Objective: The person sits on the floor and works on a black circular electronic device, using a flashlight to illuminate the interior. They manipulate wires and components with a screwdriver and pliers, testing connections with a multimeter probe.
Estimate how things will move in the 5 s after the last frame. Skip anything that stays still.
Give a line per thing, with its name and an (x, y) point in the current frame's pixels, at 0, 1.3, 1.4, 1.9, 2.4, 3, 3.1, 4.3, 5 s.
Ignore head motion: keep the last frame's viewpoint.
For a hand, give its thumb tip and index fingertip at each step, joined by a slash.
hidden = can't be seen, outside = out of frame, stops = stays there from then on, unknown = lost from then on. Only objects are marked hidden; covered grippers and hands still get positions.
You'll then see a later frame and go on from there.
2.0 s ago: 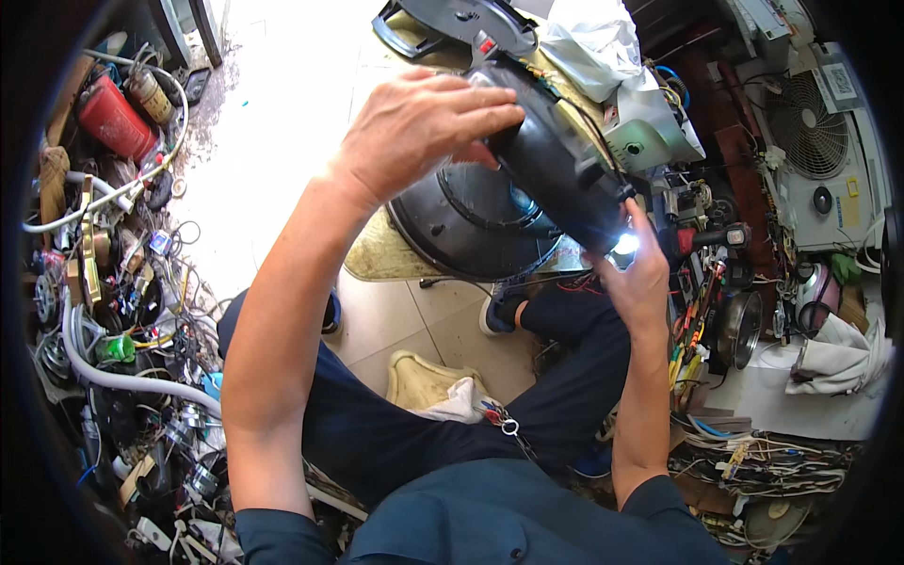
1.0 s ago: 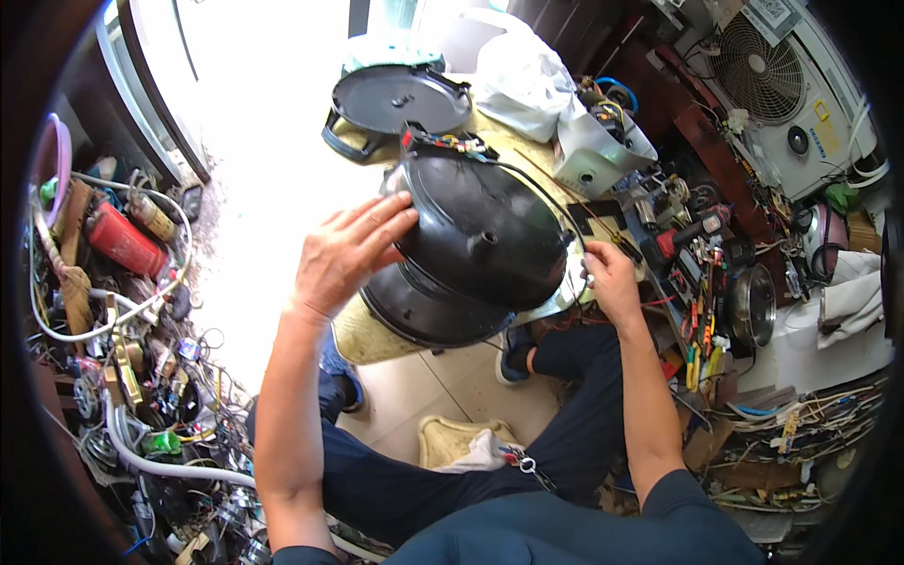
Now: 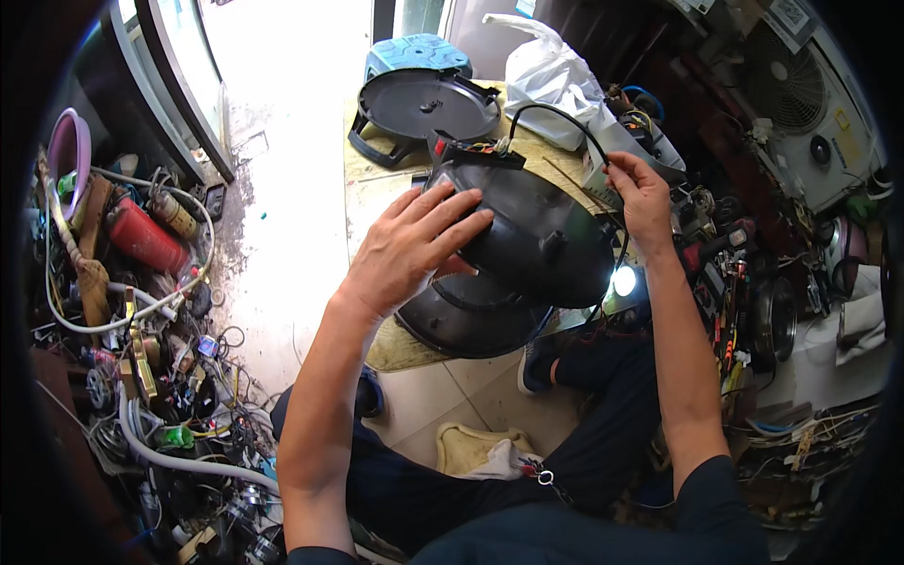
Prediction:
black round appliance housing: (525, 229) (571, 222) (571, 217) (568, 202) (566, 197) (559, 195) (550, 190) (557, 193) (575, 202)
black power cord: (593, 141) (597, 317) stops
left hand: (463, 266)/(490, 211) (483, 191)/(501, 174) (483, 203)/(497, 174) (431, 168)/(426, 151) (438, 173)/(448, 163) (438, 171)/(445, 154) (432, 176)/(442, 169) (450, 187)/(452, 173) (448, 181)/(445, 173)
right hand: (615, 166)/(610, 154) (623, 258)/(628, 209) (627, 255)/(632, 209) (638, 244)/(634, 207) (642, 241)/(635, 203) (628, 242)/(633, 203) (631, 237)/(633, 199) (635, 246)/(637, 206) (649, 245)/(646, 213)

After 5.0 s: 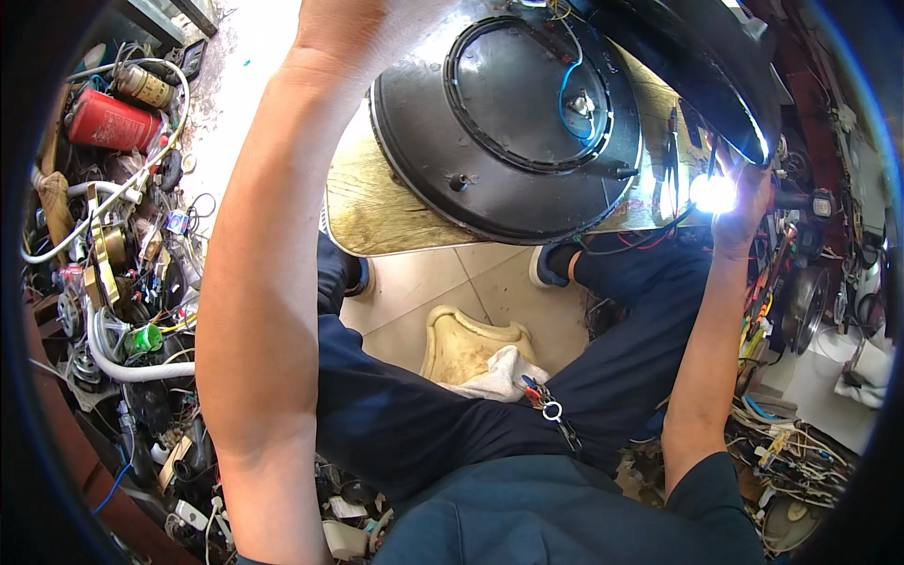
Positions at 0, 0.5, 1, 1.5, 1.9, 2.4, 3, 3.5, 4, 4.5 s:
black round appliance housing: (699, 64) (698, 61) (696, 60) (717, 83) (715, 85) (713, 82) (714, 82) (716, 87) (709, 83) (693, 63)
right hand: (758, 165)/(754, 124) (764, 174)/(747, 124) (759, 183)/(745, 122) (759, 185)/(745, 139) (760, 197)/(743, 151) (745, 192)/(743, 153) (721, 190)/(732, 160) (714, 195)/(728, 163) (719, 194)/(728, 162) (723, 192)/(727, 159)

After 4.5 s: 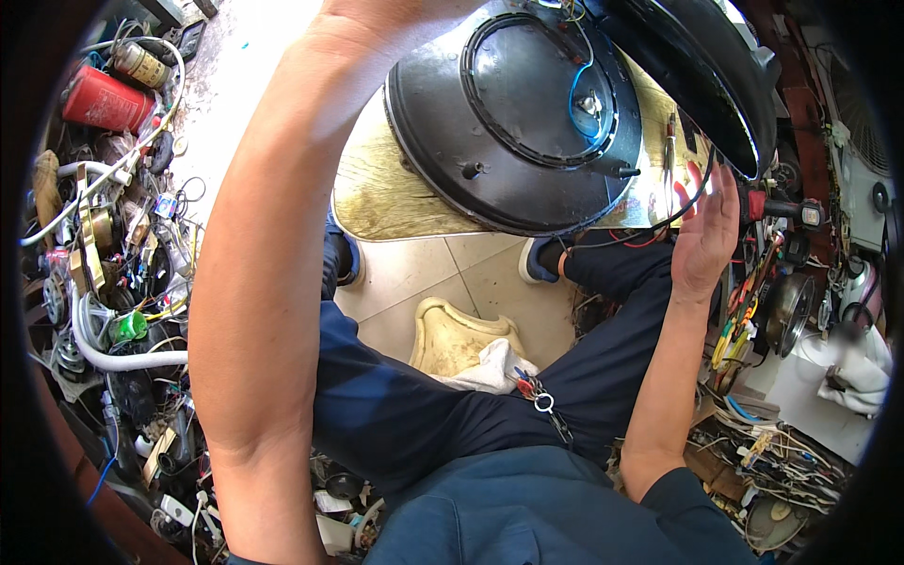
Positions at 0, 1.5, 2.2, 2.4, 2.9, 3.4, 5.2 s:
black round appliance housing: (699, 73) (712, 66) (712, 68) (714, 69) (716, 76) (718, 83) (536, 102)
black power cord: (699, 191) hidden hidden hidden hidden hidden (609, 120)
left hand: outside outside outside outside outside outside (386, 24)/outside
right hand: (718, 196)/(722, 165) (597, 52)/(597, 29) (576, 38)/(579, 12) (576, 34)/(579, 3) (566, 28)/outside (597, 73)/(606, 37) (671, 170)/(672, 151)

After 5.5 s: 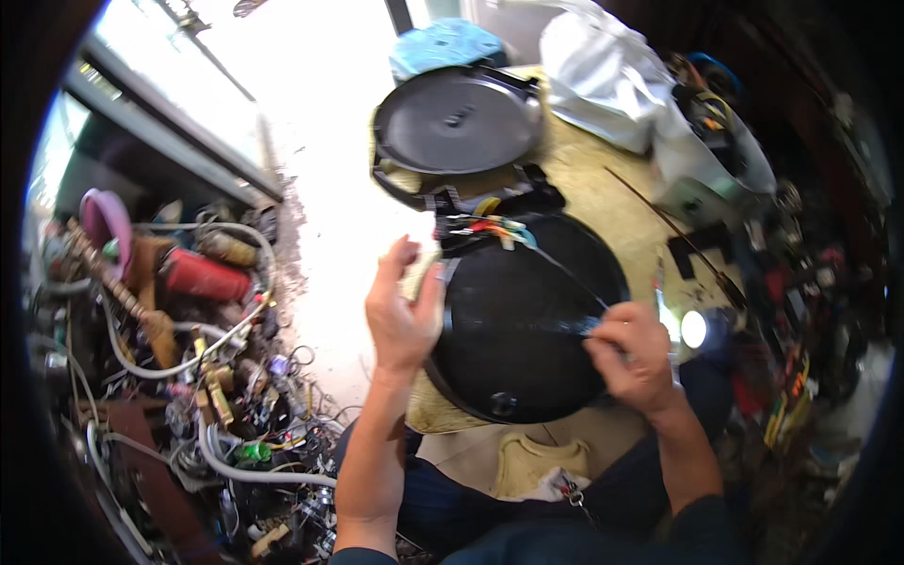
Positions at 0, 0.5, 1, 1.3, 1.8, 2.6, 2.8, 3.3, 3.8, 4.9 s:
headlamp flashlight: (705, 329) (704, 327) (720, 326) (652, 91) (565, 159) stops
yellow-handled needle-nose pliers: hidden hidden hidden hidden hidden hidden (817, 375) (817, 375) (819, 363) (790, 361)
left hand: (433, 269)/(408, 238) (412, 254)/(388, 223) (399, 251)/(380, 223) (393, 248)/(372, 220) (416, 254)/(395, 226) (391, 243)/(377, 219) (369, 232)/(361, 213) (362, 227)/(354, 209) (364, 232)/(349, 221) (431, 247)/(404, 216)
right hand: (595, 344)/(599, 338) (718, 344)/(709, 304) (733, 332)/(721, 300) (655, 159)/(636, 135) (566, 175)/(551, 172) (653, 271)/(676, 271) (755, 336)/(757, 342) (786, 378)/(790, 377) (792, 372)/(793, 373) (804, 365)/(794, 353)

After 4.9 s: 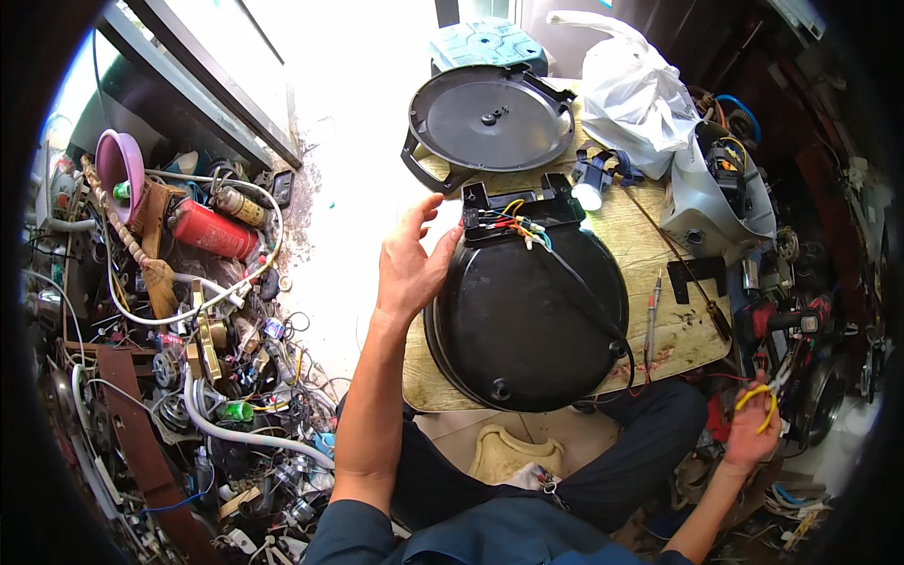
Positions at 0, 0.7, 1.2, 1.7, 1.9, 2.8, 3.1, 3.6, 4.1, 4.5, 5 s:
yellow-handled needle-nose pliers: (766, 398) (519, 211) (473, 200) (467, 202) (466, 203) (474, 200) (477, 202) (477, 203) (481, 204) (498, 199) (523, 209)
red and black rocker switch: (468, 222) (468, 222) (465, 222) (463, 223) (464, 224) (465, 221) (464, 222) (471, 224) (475, 223) (472, 225) (476, 246)
left hand: (460, 231)/(440, 198) (463, 241)/(443, 207) (478, 241)/(449, 209) (476, 241)/(449, 211) (477, 241)/(449, 211) (477, 240)/(455, 212) (475, 240)/(458, 213) (473, 240)/(464, 217) (477, 240)/(469, 217) (481, 243)/(460, 211) (487, 256)/(471, 235)
right hand: (777, 409)/(770, 396) (580, 258)/(597, 237) (548, 226)/(556, 224) (537, 222)/(545, 220) (536, 221)/(543, 219) (532, 205)/(542, 205) (533, 202)/(544, 203) (535, 208)/(546, 204) (539, 207)/(553, 202) (553, 210)/(564, 210) (561, 241)/(567, 232)

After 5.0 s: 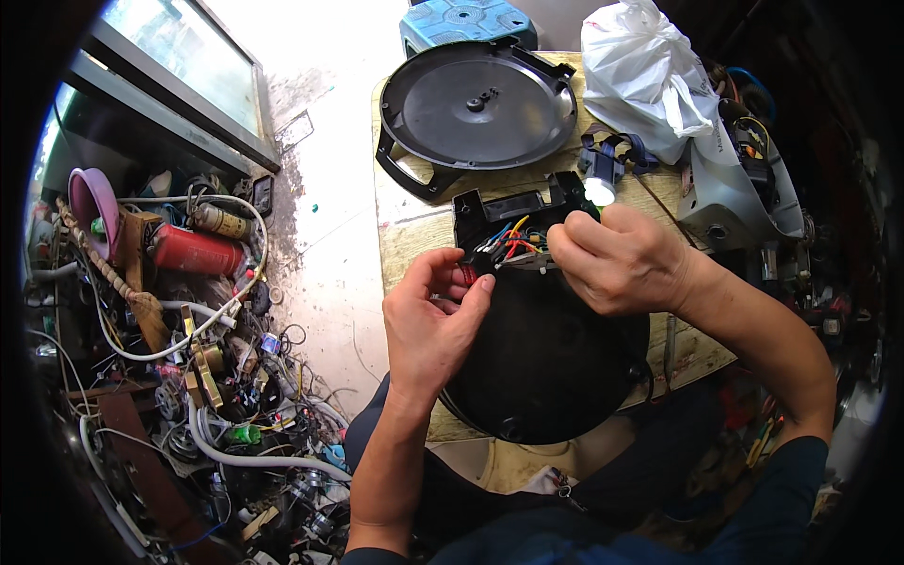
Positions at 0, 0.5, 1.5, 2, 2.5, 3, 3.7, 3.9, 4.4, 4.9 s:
yellow-handled needle-nose pliers: (537, 260) (562, 297) (545, 281) (545, 280) (544, 281) (541, 283) (563, 266) (566, 280) (570, 301) (580, 309)
red and black rocker switch: (473, 270) (481, 277) (482, 279) (481, 280) (482, 282) (485, 284) (478, 283) (469, 273) (469, 271) (461, 268)
left hand: (487, 281)/(465, 256) (492, 295)/(467, 271) (492, 295)/(468, 272) (490, 296)/(468, 272) (489, 297)/(467, 275) (490, 299)/(471, 282) (484, 299)/(465, 282) (478, 288)/(458, 269) (472, 286)/(455, 261) (469, 283)/(451, 257)
right hand: (576, 259)/(582, 248) (562, 320)/(601, 323) (544, 301)/(583, 303) (547, 301)/(584, 301) (542, 303)/(585, 305) (533, 305)/(578, 307) (558, 288)/(597, 291) (562, 306)/(601, 300) (568, 327)/(603, 322) (580, 333)/(612, 329)

